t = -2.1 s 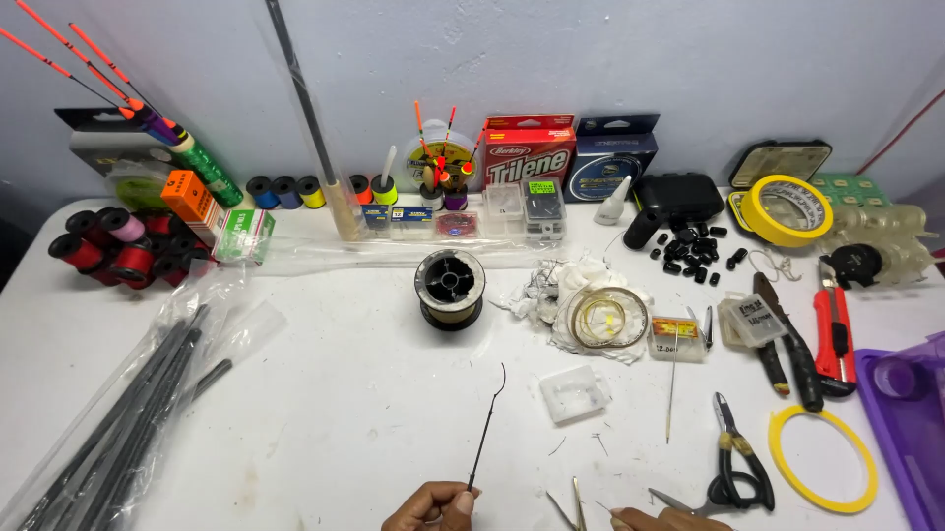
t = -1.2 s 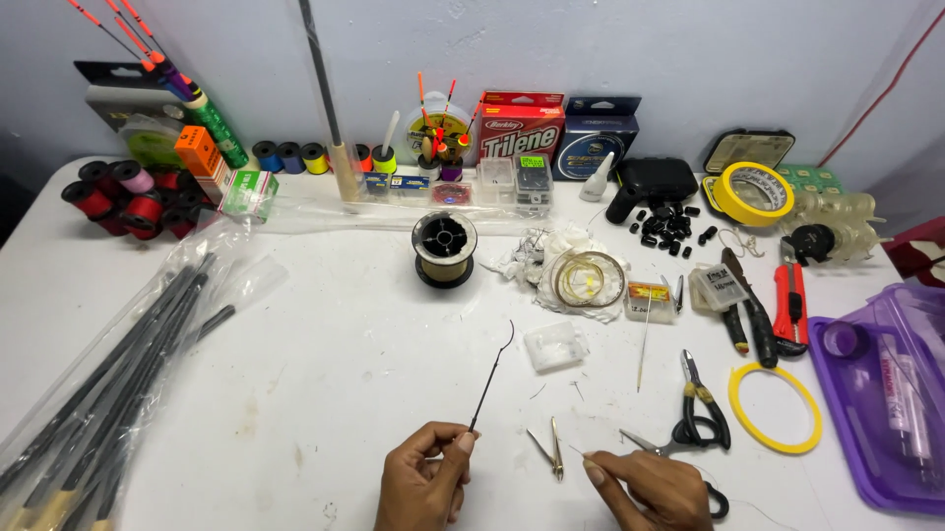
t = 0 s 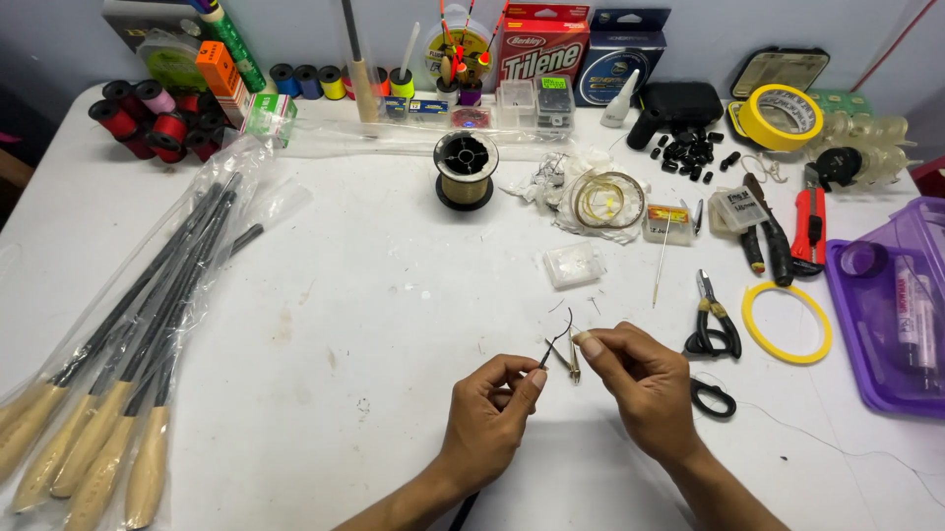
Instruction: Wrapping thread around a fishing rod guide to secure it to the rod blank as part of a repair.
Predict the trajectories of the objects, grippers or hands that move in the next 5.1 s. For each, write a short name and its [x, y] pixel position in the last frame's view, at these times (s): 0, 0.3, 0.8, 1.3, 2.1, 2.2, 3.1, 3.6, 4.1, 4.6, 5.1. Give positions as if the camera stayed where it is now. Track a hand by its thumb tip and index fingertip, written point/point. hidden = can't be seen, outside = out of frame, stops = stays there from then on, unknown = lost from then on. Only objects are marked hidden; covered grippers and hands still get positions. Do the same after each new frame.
thin black fishing rod: [542, 363] [548, 365] [553, 368] [546, 362] [547, 384] [547, 385] [550, 377] [553, 375] [561, 386] [566, 358] [564, 374]
thin strand of wrapping thread: [574, 339] [564, 349] [560, 349] [565, 359] [560, 374] [560, 375] [567, 381] [570, 370] [568, 372] [567, 361] [580, 374]
left hand: [541, 375]/[544, 381] [548, 378]/[549, 380] [556, 380]/[552, 382] [550, 374]/[546, 376] [552, 394]/[544, 355] [551, 393]/[546, 355] [548, 390]/[555, 357] [542, 391]/[561, 371] [556, 399]/[572, 379] [558, 362]/[567, 378] [556, 366]/[559, 381]
right hand: [588, 343]/[577, 344] [583, 355]/[565, 352] [573, 351]/[557, 356] [578, 370]/[569, 365] [568, 384]/[564, 380] [568, 383]/[564, 381] [577, 391]/[591, 336] [587, 380]/[562, 363] [573, 379]/[567, 367] [573, 371]/[567, 362] [592, 380]/[591, 389]

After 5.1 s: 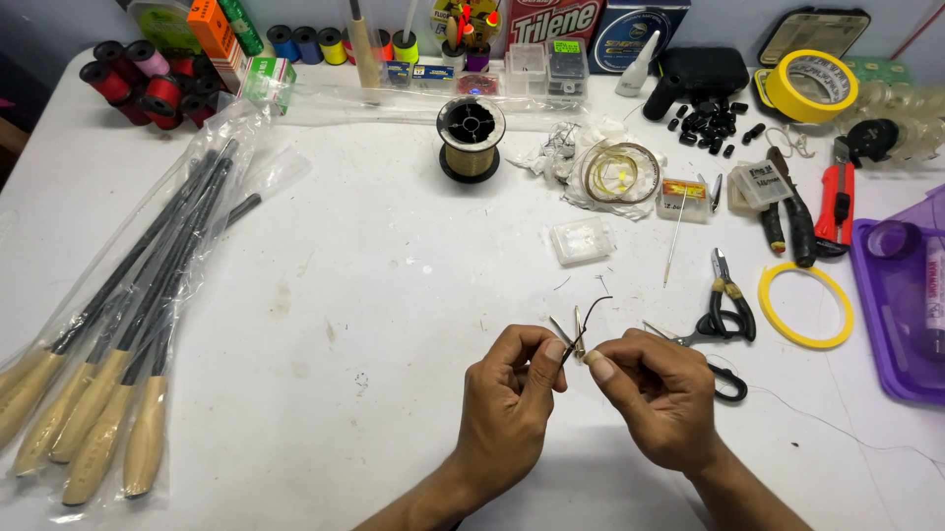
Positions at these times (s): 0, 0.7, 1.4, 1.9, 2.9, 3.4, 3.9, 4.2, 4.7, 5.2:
thin black fishing rod: [565, 355] [565, 353] [571, 354] [572, 352] [577, 361] [583, 362] [588, 359] stops
thin strand of wrapping thread: [583, 355] [584, 359] [585, 357] [586, 354] [593, 354] [590, 352] [598, 360] [596, 366] stops
left hand: [558, 346]/[561, 362] [556, 348]/[557, 362] [570, 367]/[558, 341] [572, 364]/[573, 341] [567, 372]/[586, 356] [582, 372]/[586, 359] [578, 353]/[581, 369] [576, 350]/[579, 367] [579, 354]/[579, 368] [581, 356]/[581, 370]
right hand: [596, 362]/[594, 371] [597, 365]/[596, 374] [594, 364]/[592, 362] [596, 360]/[595, 361] [605, 363]/[590, 346] [597, 359]/[592, 348] [610, 362]/[606, 367] [611, 373]/[609, 374] stops

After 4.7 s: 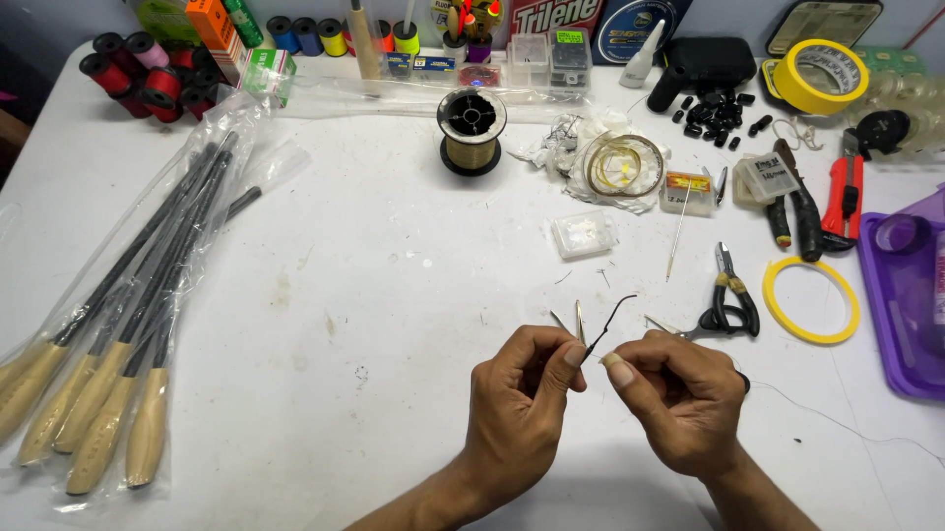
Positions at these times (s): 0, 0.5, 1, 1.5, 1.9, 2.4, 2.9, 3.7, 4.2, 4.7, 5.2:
thin black fishing rod: [588, 353] [591, 353] [592, 352] [587, 354] [588, 358] [593, 359] [572, 381] [573, 350] [553, 339] [554, 332] [553, 328]
left hand: [579, 349]/[579, 364] [581, 352]/[581, 366] [581, 353]/[578, 367] [577, 352]/[577, 366] [580, 355]/[577, 369] [582, 354]/[585, 368] [578, 382]/[574, 351] [574, 363]/[578, 343] [555, 354]/[558, 332] [551, 349]/[557, 330] [547, 346]/[555, 328]

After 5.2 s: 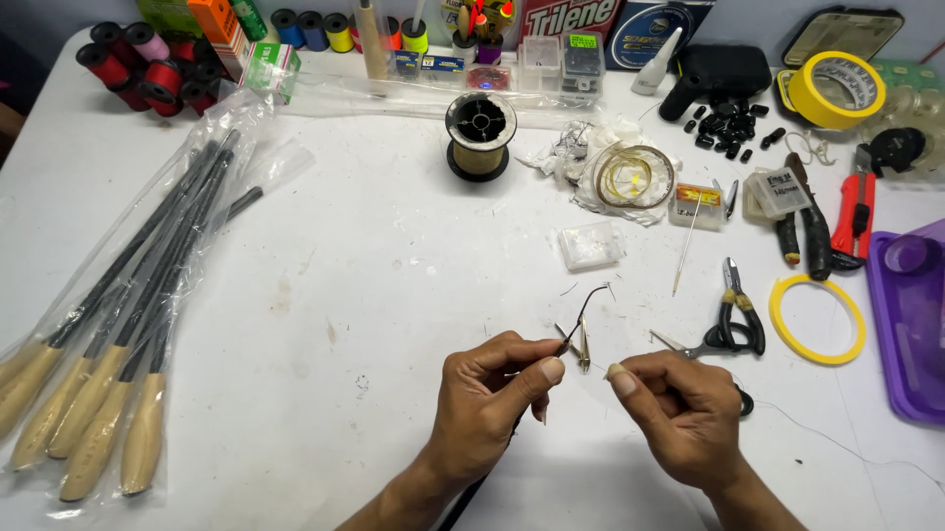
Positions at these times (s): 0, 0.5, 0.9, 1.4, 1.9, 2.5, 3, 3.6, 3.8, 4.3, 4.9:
left hand: [557, 367]/[565, 348] [554, 365]/[565, 348] [554, 366]/[573, 356] [569, 373]/[564, 371] [554, 364]/[570, 371] [563, 367]/[561, 377] [557, 366]/[568, 376] [562, 374]/[554, 377] [557, 367]/[570, 380] [566, 379]/[552, 377] [560, 373]/[561, 366]

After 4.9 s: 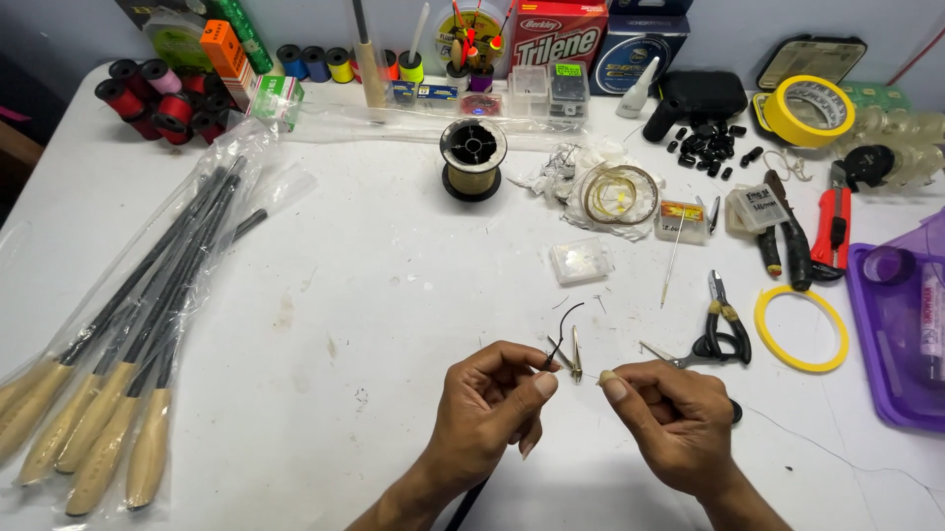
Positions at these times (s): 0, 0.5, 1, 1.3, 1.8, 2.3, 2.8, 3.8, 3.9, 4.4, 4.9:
thin black fishing rod: [546, 364] [545, 373] [546, 361] [544, 361] [547, 361] [569, 376] [580, 347] [568, 356] stops
metal nail clipper: [571, 358] [571, 358] [571, 358] [571, 358] [571, 358] [579, 353] [651, 300] [607, 352] stops
thin strand of wrapping thread: [589, 376] [594, 379] [590, 377] [586, 378] [776, 432] stops
left hand: [550, 380]/[551, 374] [568, 381]/[558, 379] [565, 370]/[563, 380] [563, 369]/[561, 381] [563, 374]/[566, 381] [586, 390]/[586, 394] [600, 354]/[591, 367] [583, 360]/[588, 365] stops
right hand: [612, 383]/[611, 396] [610, 382]/[609, 391] [604, 385]/[606, 396] [600, 385]/[603, 398] [585, 340]/[582, 326] [576, 375]/[577, 339] [646, 307]/[649, 325] [609, 382]/[643, 351] stops

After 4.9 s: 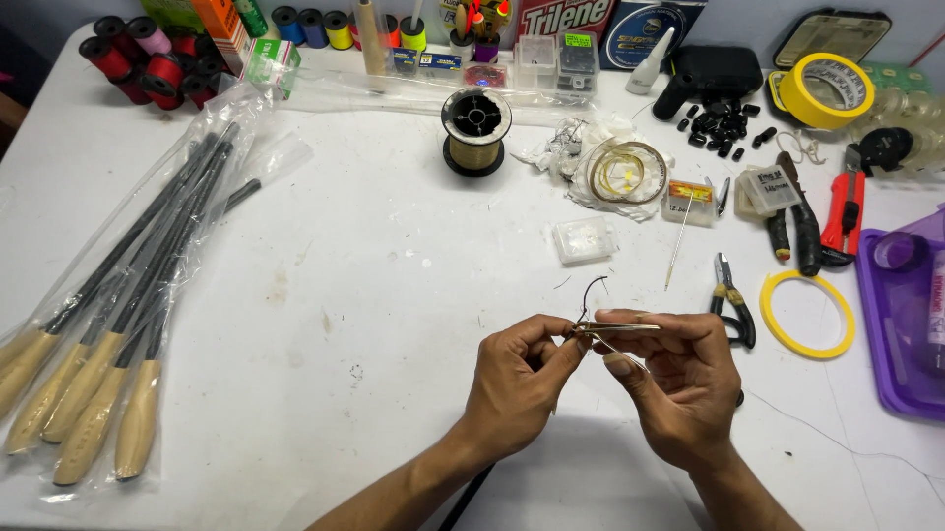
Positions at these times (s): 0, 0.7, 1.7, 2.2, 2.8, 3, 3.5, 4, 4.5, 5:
thin black fishing rod: [571, 332] [571, 334] [568, 334] [563, 330] [558, 327] [557, 327] [548, 337] [548, 324] [551, 314] [549, 316]
metal nail clipper: [611, 330] [614, 334] [609, 342] [645, 309] [616, 299] [625, 304] stops
thin strand of wrapping thread: [783, 414] [783, 414] [783, 414] [783, 414] [783, 414] [783, 414] [587, 344] [582, 330] [586, 326] [589, 326]
left hand: [585, 338]/[591, 347] [589, 341]/[587, 349] [585, 342]/[585, 352] [581, 340]/[572, 351] [576, 338]/[566, 347] [572, 338]/[563, 347] [573, 343]/[570, 343] [559, 337]/[534, 345] [549, 324]/[553, 341] [547, 326]/[558, 346]
right hand: [614, 362]/[649, 329] [621, 366]/[655, 335] [613, 376]/[648, 344] [647, 337]/[688, 321] [609, 300]/[628, 274] [612, 337]/[578, 303] [606, 352]/[600, 361] [609, 345]/[607, 355] [616, 340]/[614, 352] [622, 339]/[620, 350]

